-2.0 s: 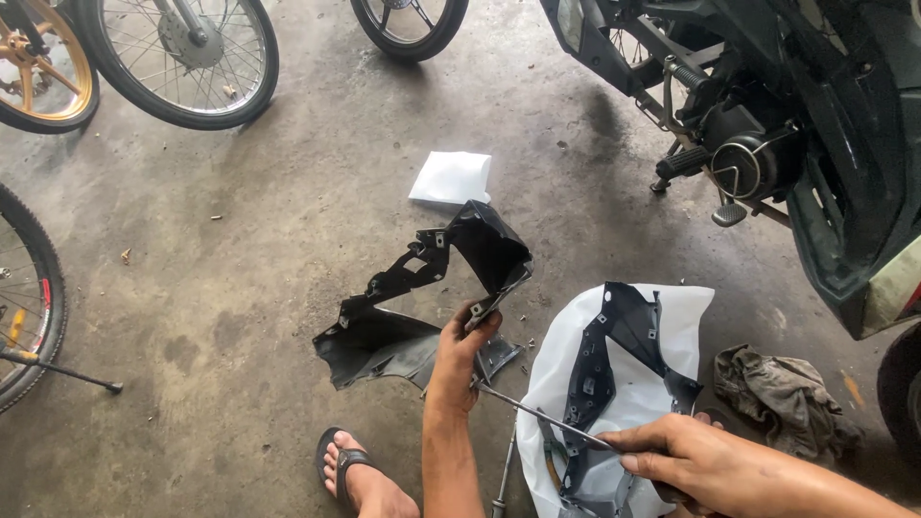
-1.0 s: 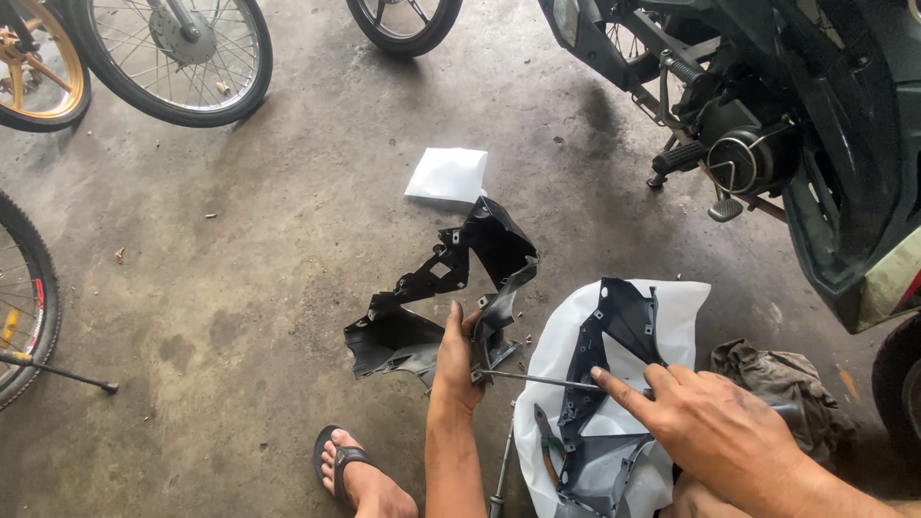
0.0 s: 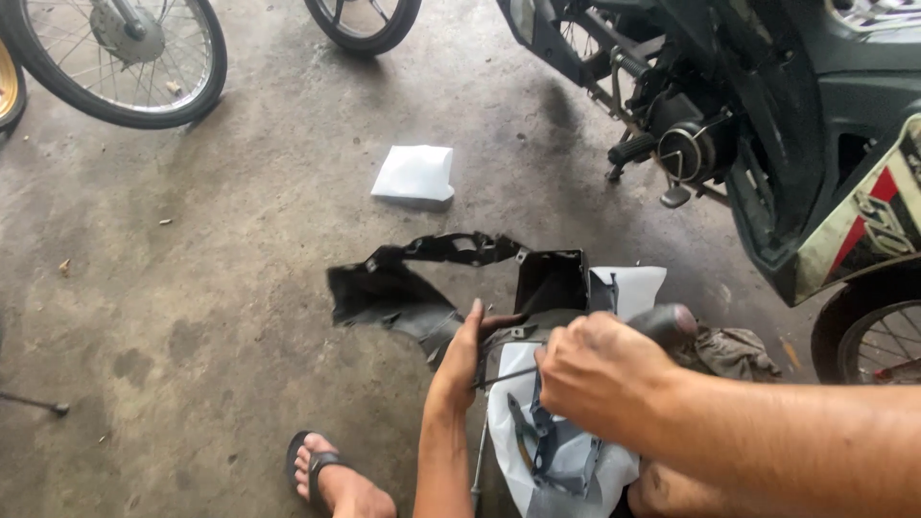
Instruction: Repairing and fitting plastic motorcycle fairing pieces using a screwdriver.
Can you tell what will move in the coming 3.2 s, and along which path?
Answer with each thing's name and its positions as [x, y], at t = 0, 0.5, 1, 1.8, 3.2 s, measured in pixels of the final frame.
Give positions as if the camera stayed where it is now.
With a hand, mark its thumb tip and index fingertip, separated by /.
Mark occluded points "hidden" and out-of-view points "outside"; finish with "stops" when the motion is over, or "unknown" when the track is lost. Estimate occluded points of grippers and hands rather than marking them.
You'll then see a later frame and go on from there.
black plastic fairing piece: [453, 299] [467, 294] [470, 302] [482, 297] [430, 315]
long black-handled screwdriver: [568, 360] [615, 376] [629, 381] [610, 338] [532, 333]
left hand: [477, 304]/[519, 319] [509, 310]/[523, 300] [520, 323]/[526, 304] [505, 317]/[518, 332] [439, 314]/[472, 292]
right hand: [582, 376]/[584, 357] [629, 405]/[617, 368] [673, 399]/[667, 375] [658, 346]/[622, 327] [506, 348]/[507, 362]

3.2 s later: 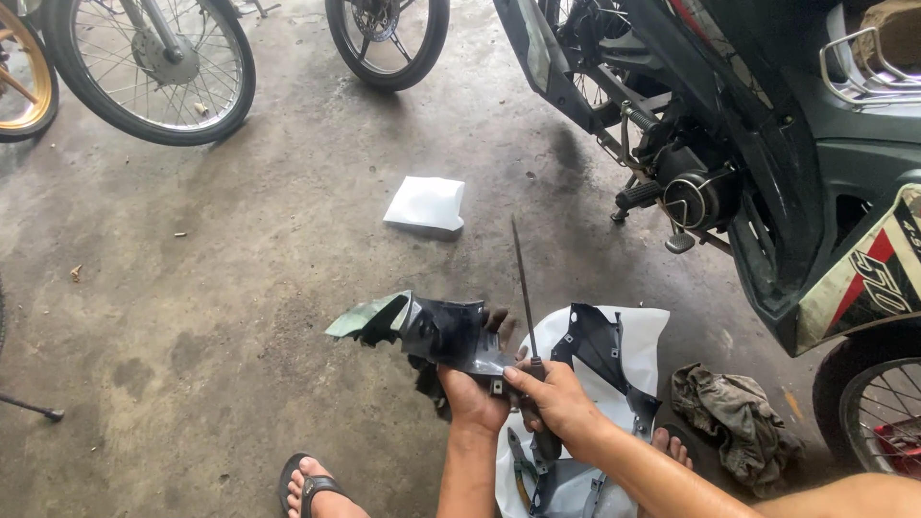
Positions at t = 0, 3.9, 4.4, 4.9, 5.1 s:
black plastic fairing piece: [436, 334] [350, 386] [352, 388] [352, 392] [353, 399]
long black-handled screwdriver: [535, 357] [558, 448] [548, 471] [555, 442] [546, 461]
left hand: [445, 333]/[477, 313] [366, 352]/[371, 323] [359, 348]/[367, 321] [363, 346]/[366, 322] [359, 352]/[367, 333]
right hand: [509, 370]/[509, 385] [574, 487]/[573, 452] [592, 471]/[656, 444] [581, 485]/[575, 453] [587, 500]/[575, 472]

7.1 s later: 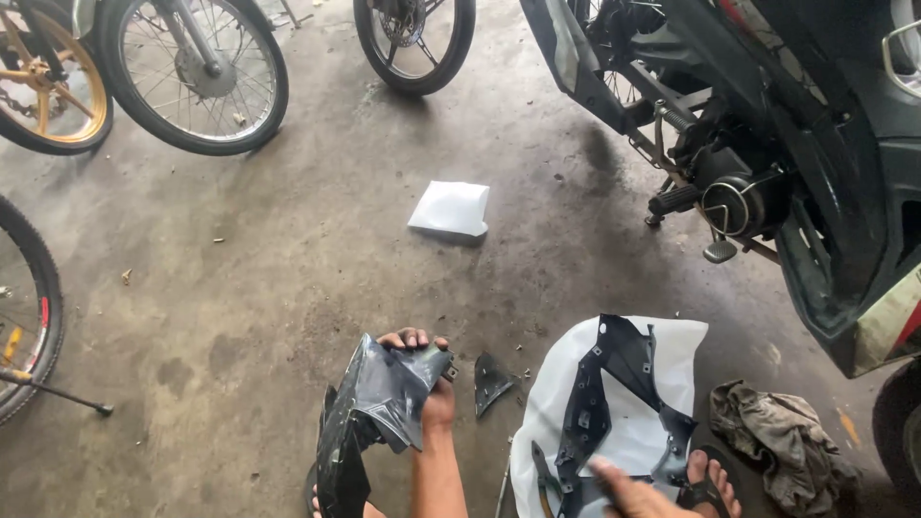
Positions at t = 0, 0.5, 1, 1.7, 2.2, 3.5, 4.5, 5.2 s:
black plastic fairing piece: [377, 403] [377, 404] [369, 420] [368, 404] [395, 387] [435, 345] [455, 330] [471, 332]
long black-handled screwdriver: [597, 468] [596, 461] [575, 491] [591, 457] [580, 393] [601, 421] [615, 447] [625, 448]
left hand: [384, 354]/[396, 345] [380, 360]/[393, 353] [379, 361]/[387, 355] [380, 366]/[386, 362] [424, 340]/[434, 330] [451, 346]/[467, 332] [476, 350]/[488, 351] [482, 355]/[499, 345]
right hand: [613, 501]/[609, 455] [621, 509]/[599, 467] [642, 501]/[611, 484] [624, 508]/[593, 486] [565, 431]/[585, 439] [598, 451]/[595, 431] [641, 467]/[618, 443] [638, 451]/[626, 450]

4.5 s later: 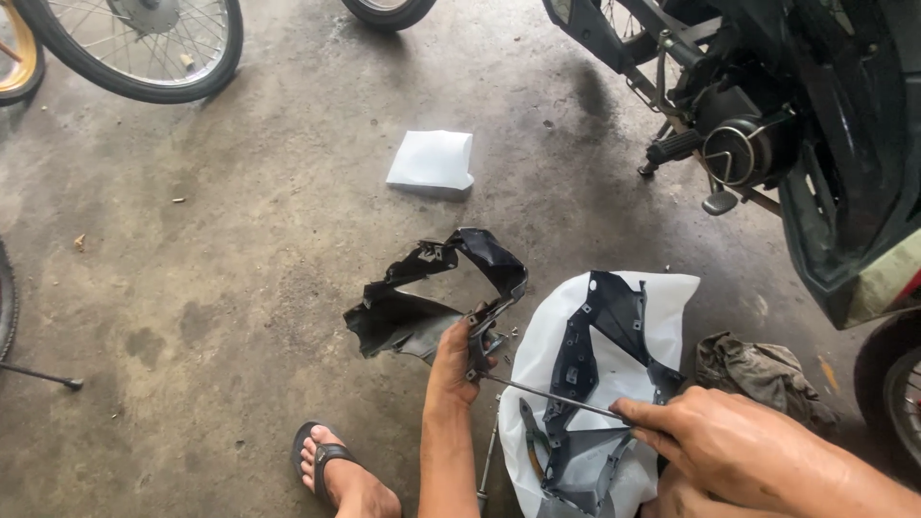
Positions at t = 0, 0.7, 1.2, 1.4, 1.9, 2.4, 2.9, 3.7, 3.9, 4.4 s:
black plastic fairing piece: [439, 299] [456, 301] [472, 301] [475, 300] [401, 352] [393, 373] [392, 381] [385, 387] [390, 377] [382, 382]
long black-handled screwdriver: [612, 416] [622, 417] [638, 377] [639, 370] [606, 434] [590, 434] [582, 434] [592, 450] [579, 442] [588, 445]
left hand: [463, 319]/[475, 319] [469, 324]/[486, 312] [485, 318]/[506, 320] [478, 319]/[508, 313] [427, 332]/[438, 291] [414, 338]/[405, 301] [426, 360]/[398, 314] [397, 338]/[389, 310] [394, 335]/[388, 304] [390, 336]/[391, 309]
right hand: [639, 435]/[614, 410] [636, 421]/[623, 418] [696, 396]/[633, 361] [697, 386]/[645, 355] [652, 473]/[625, 431] [620, 485]/[611, 441] [621, 475]/[609, 441] [605, 475]/[594, 439] [605, 477]/[592, 440] [594, 471]/[585, 429]

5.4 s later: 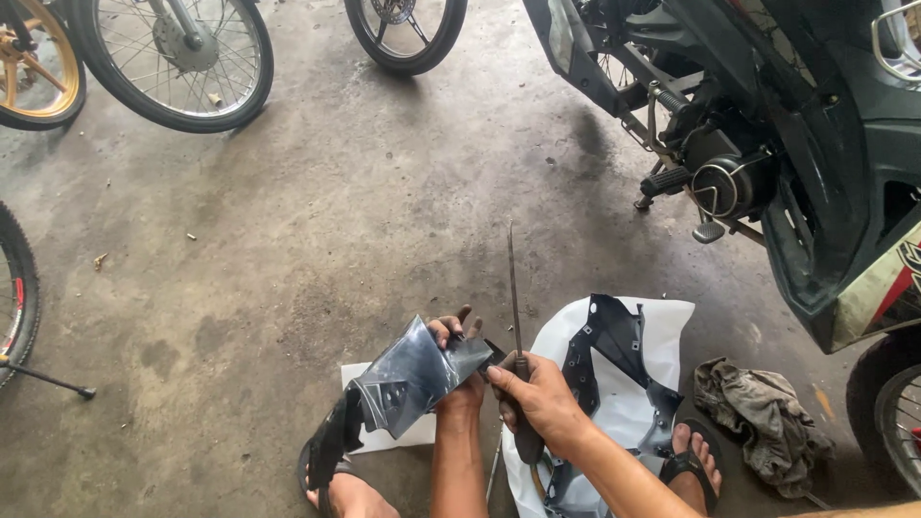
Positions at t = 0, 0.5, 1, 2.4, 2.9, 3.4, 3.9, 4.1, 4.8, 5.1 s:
black plastic fairing piece: [403, 386] [401, 393] [411, 393] [414, 379] [432, 343] [433, 332] [428, 320] [439, 318] [469, 311] [484, 312]
long black-handled screwdriver: [521, 360] [519, 370] [516, 381] [517, 387] [534, 369] [528, 376] [585, 391] [588, 390] [604, 398] [609, 401]
left hand: [427, 333]/[442, 342] [432, 354]/[442, 365] [427, 354]/[437, 363] [443, 347]/[459, 360] [425, 355]/[462, 296] [478, 326]/[486, 309] [456, 328]/[467, 318] [466, 325]/[477, 321] [502, 337]/[511, 328] [510, 343]/[526, 335]
right hand: [490, 371]/[499, 383] [493, 388]/[501, 395] [495, 388]/[497, 401] [498, 388]/[502, 407] [514, 364]/[510, 384] [515, 371]/[512, 393] [593, 400]/[583, 384] [594, 396]/[596, 392] [602, 401]/[606, 403] [606, 401]/[614, 409]

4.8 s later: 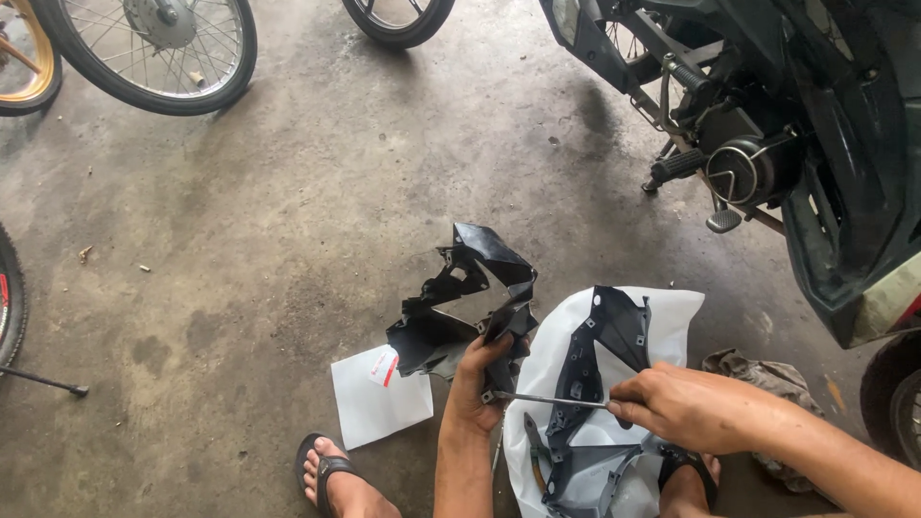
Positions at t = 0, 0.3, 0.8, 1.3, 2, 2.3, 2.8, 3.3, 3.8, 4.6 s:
black plastic fairing piece: [468, 309] [483, 311] [496, 310] [498, 310] [487, 308] [466, 312] [447, 346] [437, 344] [387, 323] [405, 317]
long black-handled screwdriver: [612, 406] [617, 409] [628, 409] [638, 393] [636, 382] [636, 377] [578, 385] [566, 385] [581, 395] [566, 396]
left hand: [503, 338]/[512, 328] [511, 344]/[528, 334] [516, 348]/[533, 335] [524, 348]/[538, 336] [515, 333]/[523, 330] [488, 319]/[505, 318] [495, 332]/[507, 311] [500, 337]/[504, 314] [428, 328]/[440, 320] [444, 322]/[438, 307]
right hand: [610, 410]/[613, 409] [614, 410]/[622, 416] [619, 411]/[624, 414] [626, 406]/[631, 393] [642, 384]/[614, 368] [615, 389]/[634, 379] [536, 379]/[538, 394] [530, 389]/[537, 398] [551, 401]/[568, 417] [529, 370]/[537, 383]

